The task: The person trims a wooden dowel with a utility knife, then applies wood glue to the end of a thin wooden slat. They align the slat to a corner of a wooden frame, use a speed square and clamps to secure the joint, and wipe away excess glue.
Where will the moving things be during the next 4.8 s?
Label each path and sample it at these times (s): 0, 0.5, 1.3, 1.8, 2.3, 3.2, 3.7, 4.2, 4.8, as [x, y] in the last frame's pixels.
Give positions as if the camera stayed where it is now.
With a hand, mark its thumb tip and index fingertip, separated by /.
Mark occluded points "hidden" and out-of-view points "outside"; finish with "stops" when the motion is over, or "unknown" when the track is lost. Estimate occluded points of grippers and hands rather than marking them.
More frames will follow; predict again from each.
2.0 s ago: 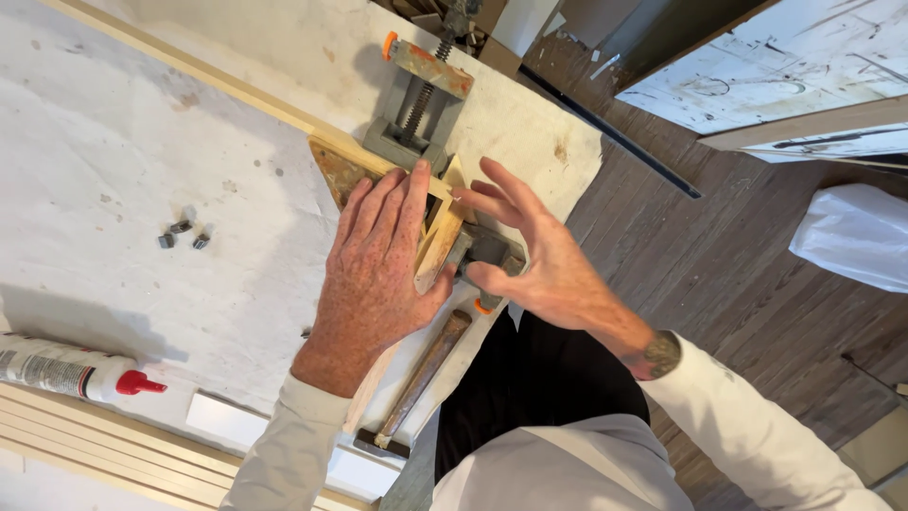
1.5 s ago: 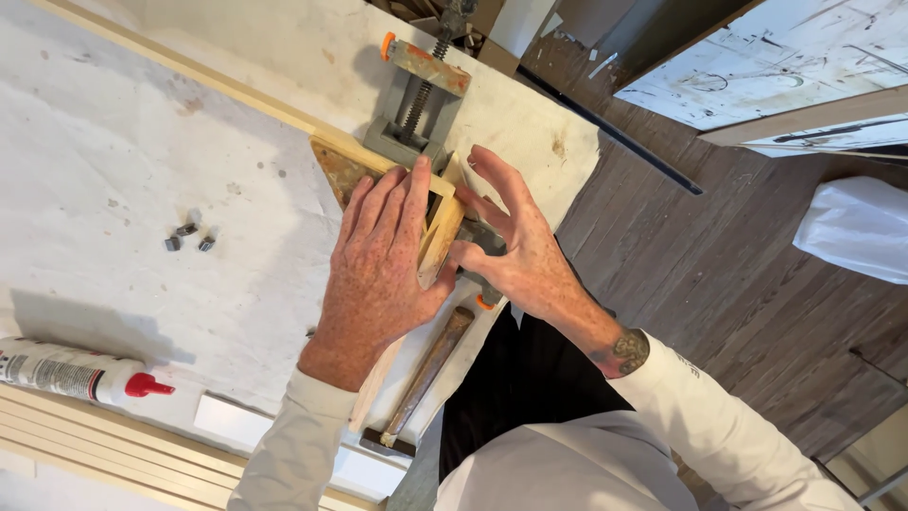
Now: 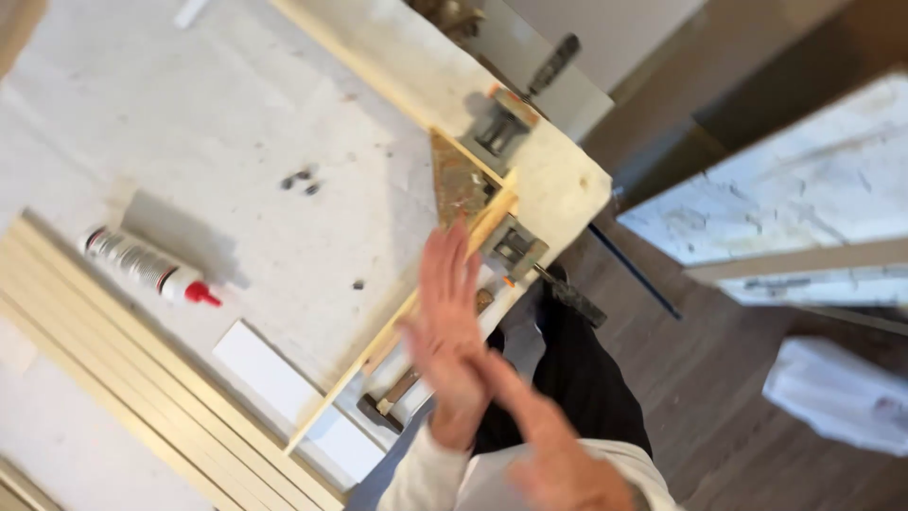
small dark metal V-nail stack: [357, 285] [357, 285] [357, 285] [357, 285] [357, 285] [357, 285] [355, 283] [369, 319] [362, 330]
left hand: [408, 334]/[444, 243] outside/[407, 420] outside [589, 296]/[588, 288] [589, 269]/[596, 303] [422, 334]/[418, 336] [362, 286]/[361, 283] [370, 328]/[378, 307] [376, 333]/[383, 319]
right hand: [524, 459]/[489, 351] outside/[462, 476] outside [569, 103]/[538, 67] [554, 106]/[574, 84] [546, 42]/[513, 42] [440, 255]/[409, 242] [381, 325]/[350, 315] [362, 334]/[341, 332]

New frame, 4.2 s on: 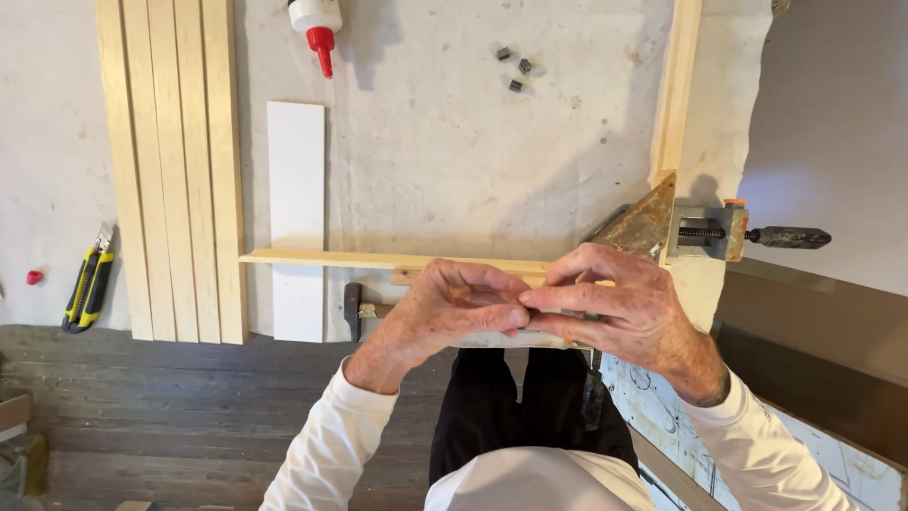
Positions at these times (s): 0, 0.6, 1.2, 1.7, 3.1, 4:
small dark metal V-nail stack: [526, 308] [523, 319] [515, 293] hidden [460, 183] [460, 183]
single small metal V-nail: hidden hidden [564, 282] [581, 272] [495, 466] [471, 487]
left hand: [520, 317]/[532, 300] [524, 330]/[527, 315] [522, 304]/[529, 290] [462, 196]/[459, 180] outside outside
right hand: [531, 326]/[525, 294] [532, 332]/[527, 317] [567, 289]/[572, 279] [596, 267]/[575, 281] [497, 448]/[508, 476] [480, 474]/[477, 482]

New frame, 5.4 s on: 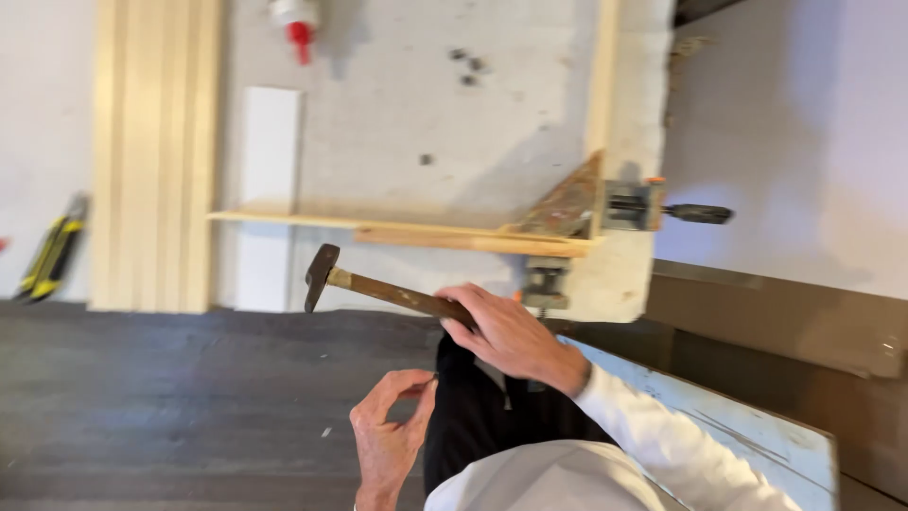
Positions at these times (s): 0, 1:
wooden-handled hammer: [390, 292] [606, 171]
single small metal V-nail: [434, 376] [598, 237]
left hand: [437, 378]/[437, 376] [591, 239]/[587, 238]
right hand: [452, 321]/[442, 292] [602, 231]/[615, 224]

